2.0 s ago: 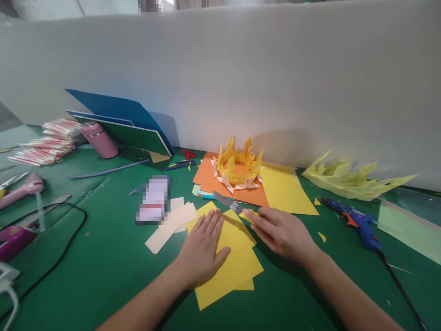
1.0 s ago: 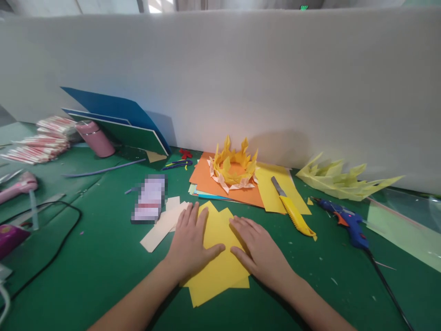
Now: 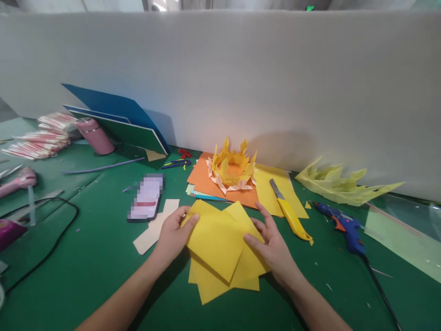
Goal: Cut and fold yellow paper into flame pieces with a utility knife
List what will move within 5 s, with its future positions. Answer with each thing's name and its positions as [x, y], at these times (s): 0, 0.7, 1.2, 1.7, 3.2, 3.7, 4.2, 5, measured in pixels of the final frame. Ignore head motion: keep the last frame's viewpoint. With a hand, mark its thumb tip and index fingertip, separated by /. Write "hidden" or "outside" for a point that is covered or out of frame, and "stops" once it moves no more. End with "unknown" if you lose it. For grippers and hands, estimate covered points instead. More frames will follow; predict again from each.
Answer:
yellow paper sheet: [219, 241] [222, 233] [226, 237] [233, 245] [230, 239] [231, 228] [222, 199] [223, 211]
stack of yellow paper sheets: [225, 268] [228, 259] [228, 266] [236, 259] [222, 264] stops
left hand: [201, 213]/[198, 216] [202, 231]/[201, 212] [207, 234]/[202, 211] [229, 292]/[223, 230] [207, 235]/[215, 221] [219, 223]/[217, 209] [221, 208]/[216, 202] [213, 208]/[202, 202]
right hand: [246, 230]/[256, 202] [259, 225]/[251, 208] [248, 226]/[249, 211] [251, 240]/[250, 214] [245, 227]/[248, 214] [247, 217]/[250, 222] [240, 209]/[243, 205] [230, 229]/[233, 211]

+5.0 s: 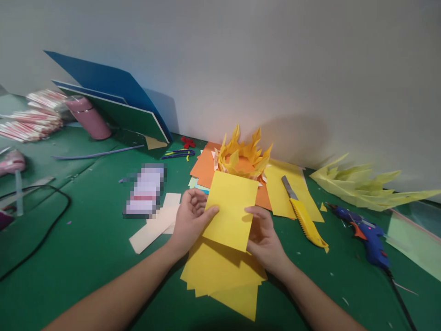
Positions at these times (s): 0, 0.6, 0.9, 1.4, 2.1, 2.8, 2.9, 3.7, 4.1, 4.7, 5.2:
yellow paper sheet: [230, 211] [241, 210] [235, 204] [242, 208] [238, 215] [239, 212] [239, 212] [257, 205] [261, 205] [263, 205] [259, 201]
left hand: [219, 207]/[205, 199] [235, 231]/[227, 229] [228, 222]/[219, 221] [229, 221]/[213, 199] [231, 222]/[215, 205] [231, 222]/[221, 225] [230, 220]/[220, 225] [234, 236]/[230, 212] [232, 230]/[228, 212] [232, 230]/[226, 218] [231, 228]/[227, 221]
right hand: [238, 233]/[242, 211] [240, 220]/[254, 213] [238, 231]/[238, 208] [227, 233]/[224, 220] [240, 219]/[229, 216] [239, 217]/[230, 217] [237, 220]/[230, 217] [245, 212]/[241, 206] [248, 211]/[246, 203] [250, 211]/[247, 205] [238, 221]/[238, 215]

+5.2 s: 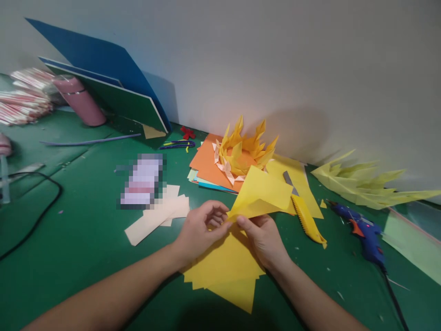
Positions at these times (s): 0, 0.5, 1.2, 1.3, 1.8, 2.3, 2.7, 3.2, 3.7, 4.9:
yellow paper sheet: [260, 196] [269, 200] [270, 200] [270, 200] [269, 201] [270, 201] [270, 200] [246, 208] [241, 205] [248, 207]
left hand: [230, 223]/[226, 215] [231, 223]/[229, 220] [228, 223]/[227, 228] [228, 223]/[227, 227] [225, 227]/[224, 227] [228, 225]/[223, 230] [233, 225]/[227, 231] [220, 205]/[210, 205] [224, 214]/[212, 211] [226, 217]/[229, 217]
right hand: [239, 215]/[238, 210] [240, 213]/[241, 214] [241, 211]/[242, 219] [240, 212]/[242, 218] [239, 212]/[241, 214] [239, 212]/[241, 213] [240, 212]/[241, 215] [219, 230]/[221, 219] [219, 232]/[217, 214] [234, 214]/[235, 199]

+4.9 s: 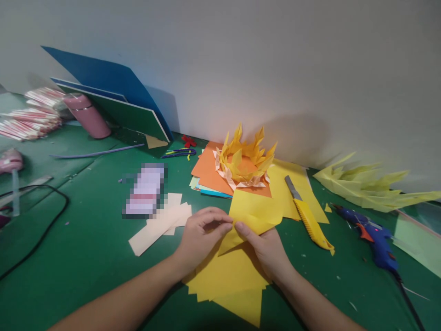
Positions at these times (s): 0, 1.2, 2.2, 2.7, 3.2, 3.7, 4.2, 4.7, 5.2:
yellow paper sheet: [251, 213] [239, 205] [243, 204] [241, 205] [243, 204] [241, 206] [248, 198] [243, 224] [230, 246]
left hand: [229, 224]/[233, 224] [221, 215]/[225, 213] [233, 230]/[232, 208] [231, 235]/[233, 210] [234, 233]/[232, 209] [231, 234]/[228, 201] [222, 223]/[217, 199] [210, 210]/[217, 201] [204, 214]/[213, 217]
right hand: [237, 221]/[238, 206] [228, 230]/[225, 228] [233, 225]/[234, 229] [267, 203]/[265, 212] [233, 231]/[232, 225] [268, 202]/[267, 212] [274, 202]/[270, 209] [272, 212]/[273, 212] [263, 250]/[241, 246]

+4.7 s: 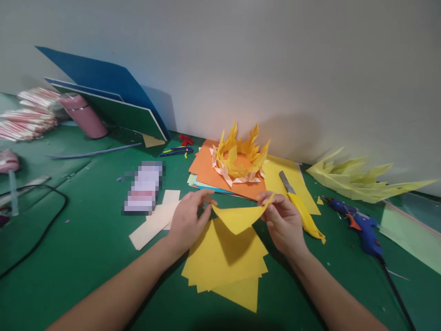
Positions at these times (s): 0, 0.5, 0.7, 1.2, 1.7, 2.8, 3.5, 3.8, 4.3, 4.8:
yellow paper sheet: [238, 217] [227, 239] [226, 238] [227, 238] [225, 238] [228, 227] stops
left hand: [207, 205]/[214, 197] [201, 209]/[210, 211] [208, 211]/[213, 214] [216, 226]/[230, 223] [220, 232]/[235, 231] [219, 228]/[227, 224] [220, 227]/[227, 230] stops
right hand: [266, 203]/[267, 204] [259, 241]/[238, 238] [251, 240]/[235, 243] [244, 248]/[237, 246] [239, 247]/[237, 248] [233, 222]/[236, 225] [237, 222]/[235, 220] [231, 243]/[221, 238] stops

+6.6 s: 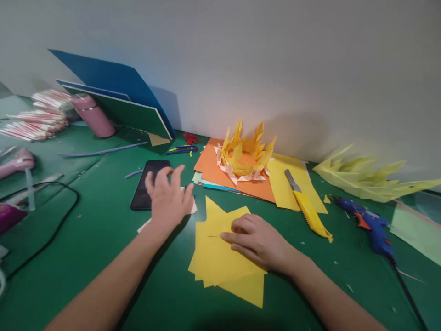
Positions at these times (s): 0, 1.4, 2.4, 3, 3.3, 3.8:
yellow utility knife: [305, 205] [305, 205] [311, 199] [271, 220] [271, 221] [267, 228]
yellow paper sheet: [220, 222] [234, 229] [237, 220] stops
left hand: [191, 185]/[184, 169] [226, 221]/[232, 223] [230, 229]/[234, 230] [228, 228]/[227, 233] [225, 228]/[227, 228] [227, 227]/[224, 226]
right hand: [232, 245]/[222, 238] [251, 242]/[242, 239] [312, 209]/[318, 190] [285, 226]/[265, 213] [284, 229]/[263, 213] [279, 232]/[258, 221]

